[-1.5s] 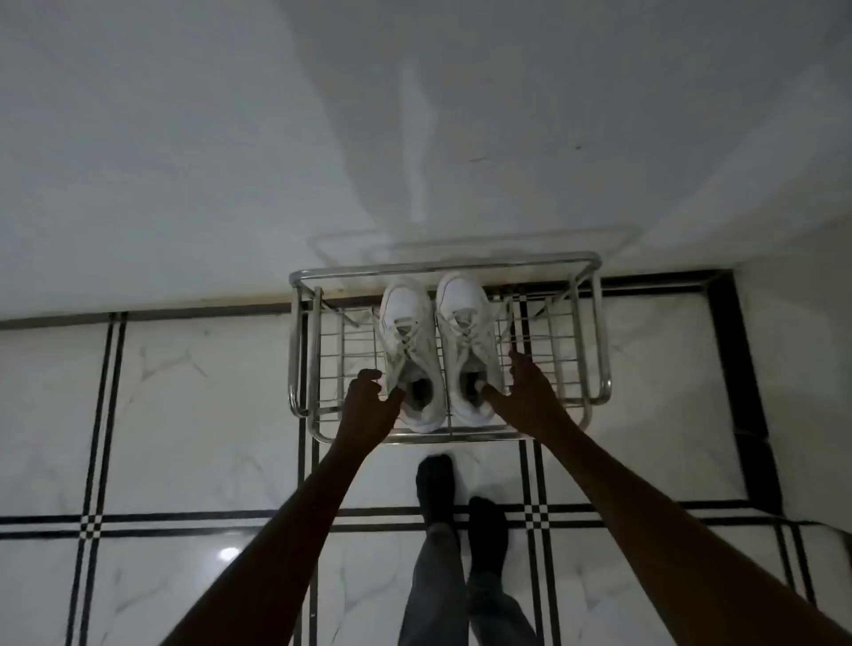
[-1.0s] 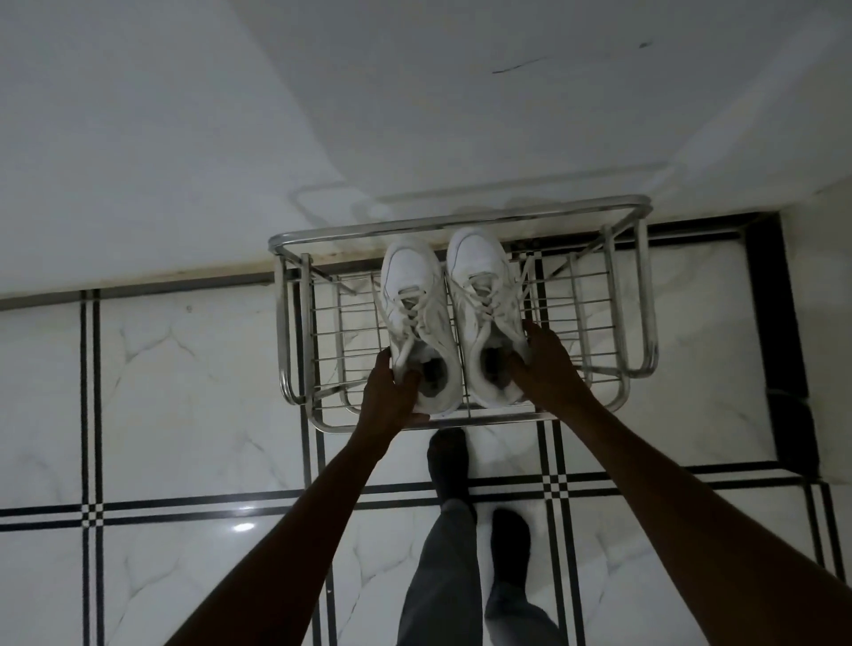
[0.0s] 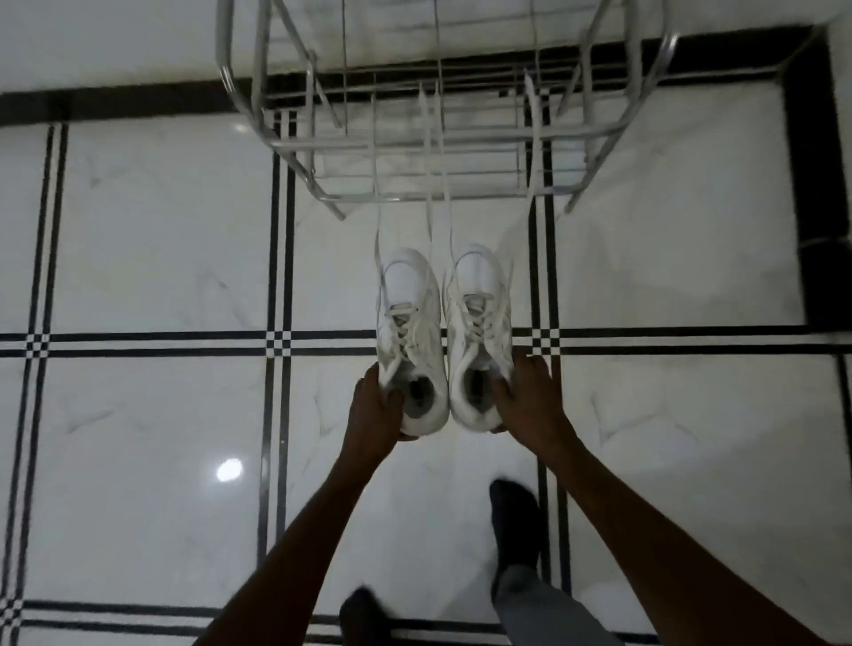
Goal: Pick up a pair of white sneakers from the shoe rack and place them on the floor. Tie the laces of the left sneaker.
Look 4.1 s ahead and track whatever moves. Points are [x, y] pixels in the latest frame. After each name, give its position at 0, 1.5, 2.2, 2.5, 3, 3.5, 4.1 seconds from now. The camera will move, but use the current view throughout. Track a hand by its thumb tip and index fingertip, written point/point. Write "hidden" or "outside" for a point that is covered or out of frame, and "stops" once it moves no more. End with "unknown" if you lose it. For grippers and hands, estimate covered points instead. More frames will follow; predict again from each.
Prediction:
white sneaker: [411, 342] [412, 382] [389, 388] [391, 388] [384, 401] [382, 409] [384, 401]
white sneaker: [479, 338] [467, 362] stops
left hand: [400, 388]/[391, 368] [393, 370]/[389, 377] [366, 368]/[363, 378] [369, 371]/[366, 384] [348, 371]/[363, 377] [355, 363]/[379, 370] [356, 360]/[365, 351]
right hand: [497, 377]/[503, 355] [423, 367]/[420, 364] [401, 370]/[400, 375] [405, 361]/[400, 367] [398, 357]/[393, 359] [361, 384]/[375, 392] [379, 373]/[382, 366]

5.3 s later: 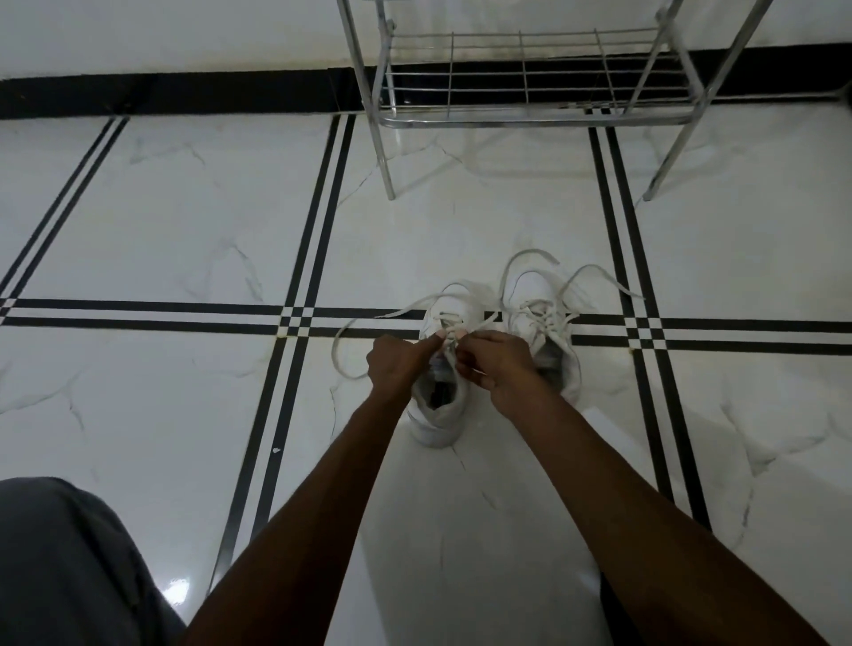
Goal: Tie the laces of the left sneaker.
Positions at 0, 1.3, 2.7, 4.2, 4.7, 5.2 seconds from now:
left hand: [443, 327]/[421, 356] [420, 350]/[428, 348] [415, 355]/[413, 351] [433, 317]/[431, 272] [428, 330]/[409, 291] [426, 331]/[429, 296]
right hand: [453, 340]/[458, 343] [485, 339]/[481, 342] [475, 352]/[478, 358] [451, 315]/[447, 306] [442, 313]/[437, 305] [448, 321]/[445, 316]

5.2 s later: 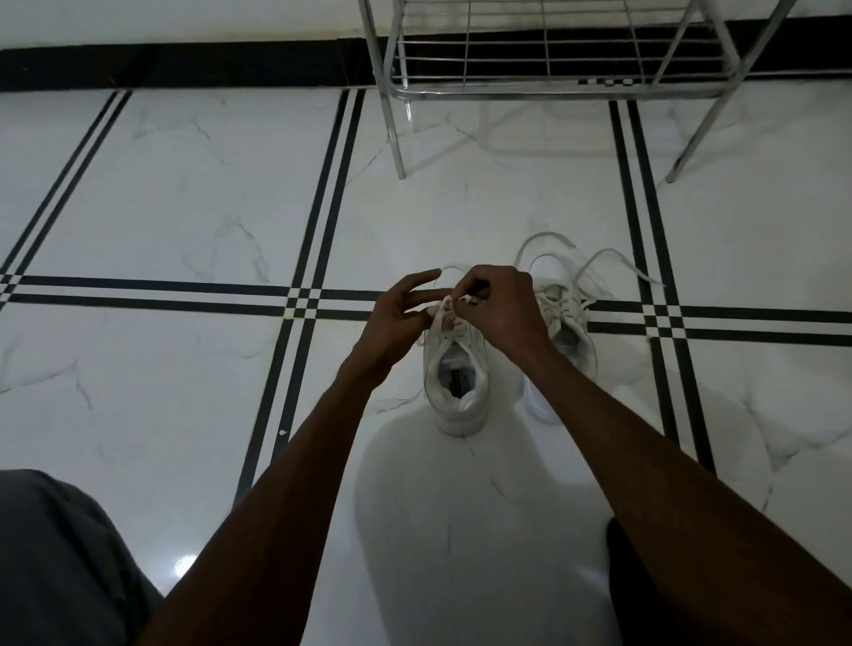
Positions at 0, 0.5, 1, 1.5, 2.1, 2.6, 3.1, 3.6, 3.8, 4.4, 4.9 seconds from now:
white sneaker: [455, 350] [458, 349] [458, 348] [459, 347] [461, 348] [458, 346] [459, 347] [460, 347] [460, 348] [442, 339] [444, 333]
left hand: [436, 314]/[439, 278] [408, 327]/[412, 332] [396, 328]/[394, 337] [398, 328]/[397, 335] [446, 329]/[436, 326] [423, 326]/[422, 335] [387, 350]/[417, 337] [398, 336]/[415, 341] [399, 337]/[411, 350] [419, 312]/[427, 315] [475, 298]/[469, 290]
right hand: [459, 304]/[456, 299] [516, 315]/[514, 315] [519, 322]/[516, 324] [515, 323]/[511, 319] [486, 332]/[475, 319] [499, 322]/[493, 333] [501, 325]/[497, 343] [491, 327]/[497, 344] [498, 330]/[495, 343] [467, 324]/[458, 322] [517, 296]/[512, 295]

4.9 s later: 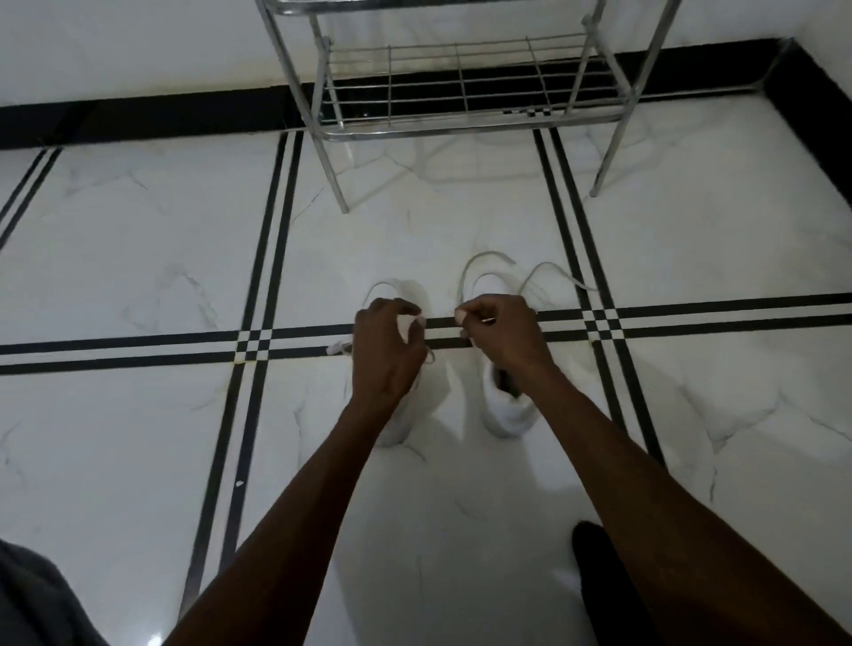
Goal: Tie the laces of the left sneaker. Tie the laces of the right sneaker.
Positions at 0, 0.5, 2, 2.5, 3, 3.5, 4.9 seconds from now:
left hand: [421, 322]/[416, 315] [515, 319]/[495, 328] [480, 278]/[484, 289] [481, 295]/[494, 320] [464, 280]/[459, 283] [389, 316]/[404, 316] [436, 360]/[453, 347]
right hand: [460, 316]/[457, 315] [514, 321]/[526, 328] [482, 321]/[466, 318] [500, 321]/[498, 311] [497, 309]/[503, 301] [551, 327]/[549, 335] [534, 356]/[525, 351]

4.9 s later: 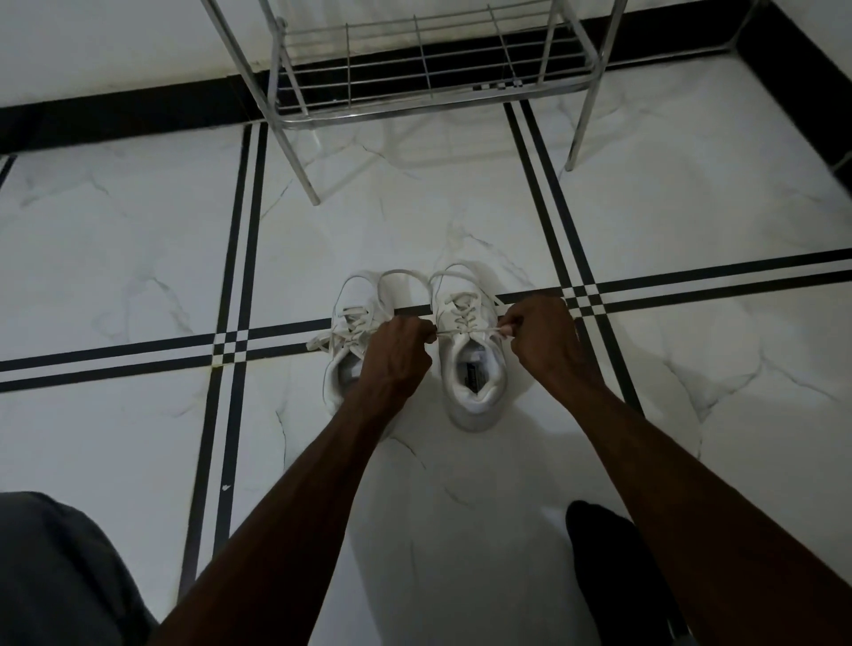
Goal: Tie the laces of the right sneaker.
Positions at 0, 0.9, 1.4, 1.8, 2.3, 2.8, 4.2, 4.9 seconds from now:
left hand: [413, 350]/[431, 335] [431, 291]/[446, 316] [448, 280]/[459, 295] [448, 295]/[463, 279] [449, 307]/[453, 265] [454, 302]/[426, 256] [407, 332]/[413, 327] [404, 340]/[406, 303]
right hand: [512, 338]/[503, 334] [495, 277]/[483, 301] [482, 292]/[467, 268] [466, 297]/[466, 290] [470, 294]/[464, 292] [470, 288]/[463, 285] [533, 328]/[535, 322] [526, 321]/[534, 294]

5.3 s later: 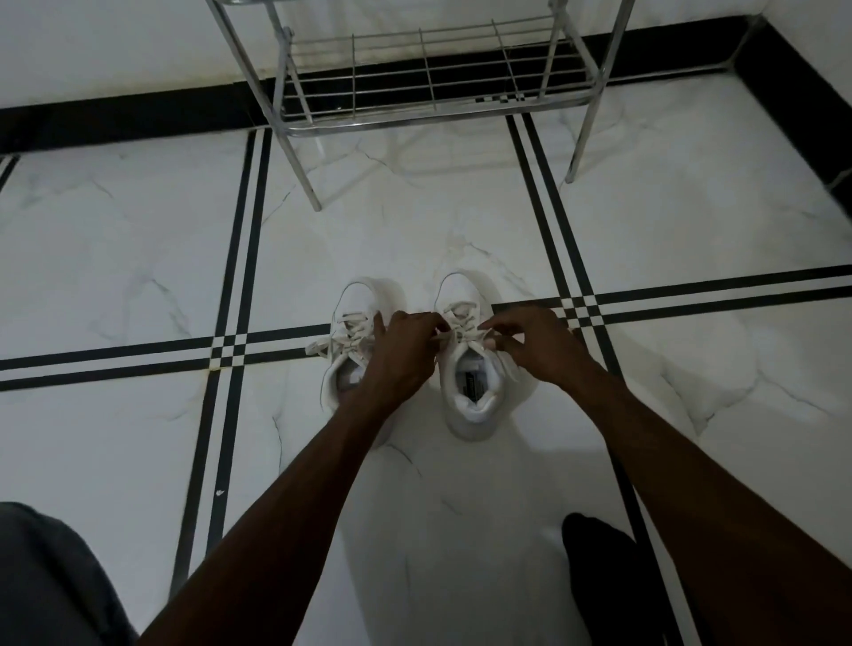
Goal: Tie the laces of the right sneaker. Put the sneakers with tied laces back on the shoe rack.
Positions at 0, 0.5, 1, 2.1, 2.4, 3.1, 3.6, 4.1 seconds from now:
white sneaker: [355, 357] [355, 357] [355, 357] [372, 352] [381, 313] outside outside outside
white sneaker: [469, 356] [468, 356] [466, 357] [435, 346] [443, 310] outside outside outside
left hand: [432, 345]/[445, 334] [399, 373]/[419, 362] [423, 345]/[429, 345] [361, 372]/[358, 356] [370, 338]/[367, 320] outside outside outside
right hand: [490, 339]/[482, 329] [514, 343]/[503, 345] [492, 340]/[499, 349] [445, 355]/[454, 315] [458, 321]/[463, 281] outside outside outside

